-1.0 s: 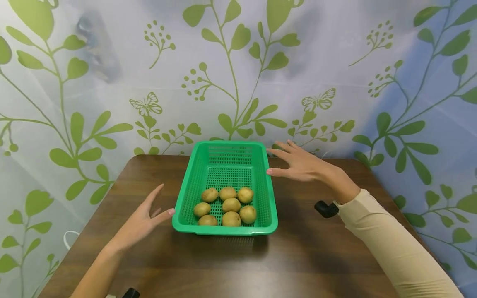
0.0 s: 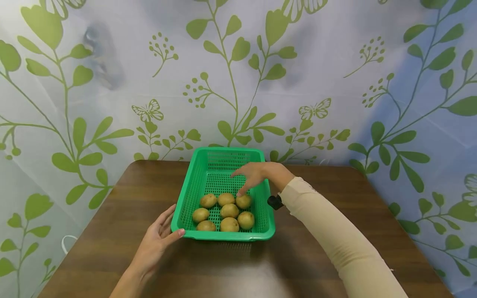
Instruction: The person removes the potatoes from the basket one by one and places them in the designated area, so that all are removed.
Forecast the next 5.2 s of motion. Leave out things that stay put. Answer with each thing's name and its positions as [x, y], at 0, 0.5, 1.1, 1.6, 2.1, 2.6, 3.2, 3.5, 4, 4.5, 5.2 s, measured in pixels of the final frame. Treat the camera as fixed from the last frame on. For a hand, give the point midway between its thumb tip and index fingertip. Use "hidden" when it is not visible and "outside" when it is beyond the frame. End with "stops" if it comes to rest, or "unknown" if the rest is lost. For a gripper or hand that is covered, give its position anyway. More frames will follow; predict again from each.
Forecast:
small yellow potato: [244, 201] [243, 201] [245, 202] [243, 200] [246, 192] [255, 187] [274, 181] [282, 185] [290, 192] stops
right hand: [236, 186] [242, 201] [246, 204] [245, 202] [247, 195] [257, 188] [275, 184] [285, 186] [292, 193] [293, 195] [294, 190]

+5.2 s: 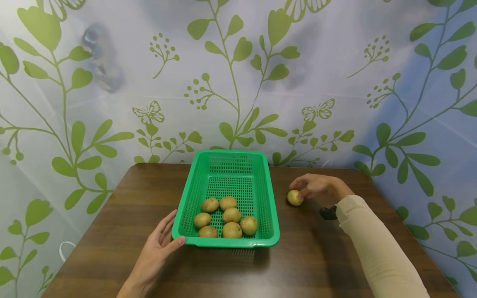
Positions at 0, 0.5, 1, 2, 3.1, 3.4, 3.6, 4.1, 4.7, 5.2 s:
right hand: [298, 193] [298, 190] [295, 187] [286, 181] [249, 180] [239, 183] [234, 185] [227, 192] [227, 202] [228, 206]

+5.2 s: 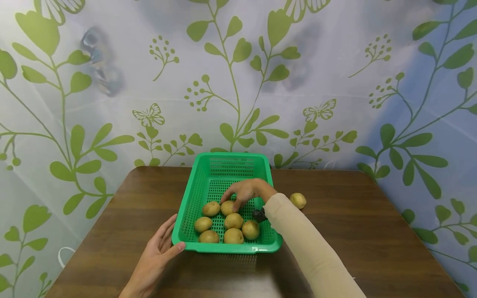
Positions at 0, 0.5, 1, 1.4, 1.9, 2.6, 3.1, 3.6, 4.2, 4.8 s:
small yellow potato: [229, 208] [230, 207] [233, 201] [238, 195] [247, 192] [262, 184] [280, 179] [302, 181] [318, 189] [322, 198]
right hand: [229, 208] [231, 209] [235, 202] [238, 197] [247, 193] [263, 183] [281, 178] [303, 180] [319, 189] [324, 199]

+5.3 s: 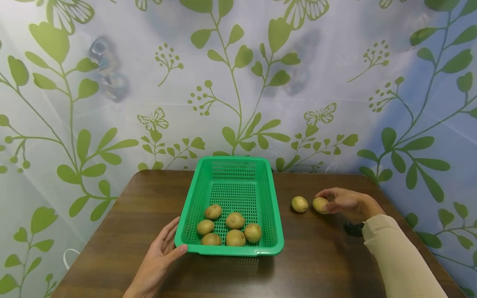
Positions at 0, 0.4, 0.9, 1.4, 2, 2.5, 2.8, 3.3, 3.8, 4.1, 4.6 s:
right hand: [324, 206] [324, 204] [325, 199] [317, 190] [300, 189] [287, 187] [278, 184] [271, 184] [255, 186] [245, 188] [229, 192]

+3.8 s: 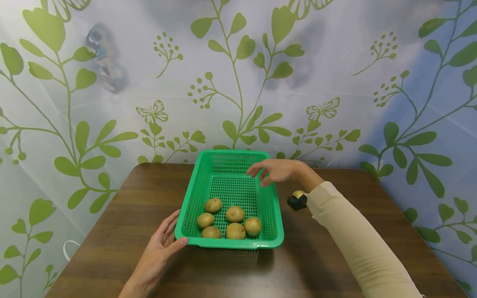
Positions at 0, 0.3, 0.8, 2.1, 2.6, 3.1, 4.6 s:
small yellow potato: [213, 205] [213, 205] [213, 205] [214, 206] [214, 202] [215, 196] [238, 191]
right hand: [255, 181] [245, 183] [229, 187] [213, 207] [215, 205] [214, 200] [237, 195]

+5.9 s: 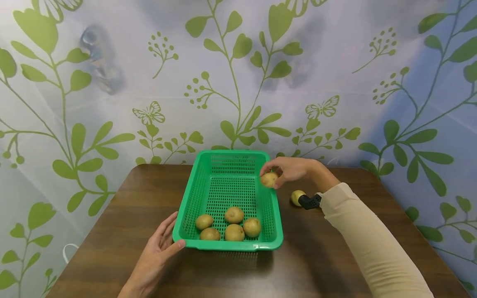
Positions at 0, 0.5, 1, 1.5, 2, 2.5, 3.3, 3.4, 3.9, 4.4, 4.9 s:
small yellow potato: [270, 180] [286, 176] [304, 176] [320, 178] [332, 183] [343, 196] [344, 201] stops
right hand: [270, 183] [287, 179] [304, 178] [320, 180] [332, 183] [345, 196] [346, 202] [347, 201] [352, 197] [347, 188] [333, 186]

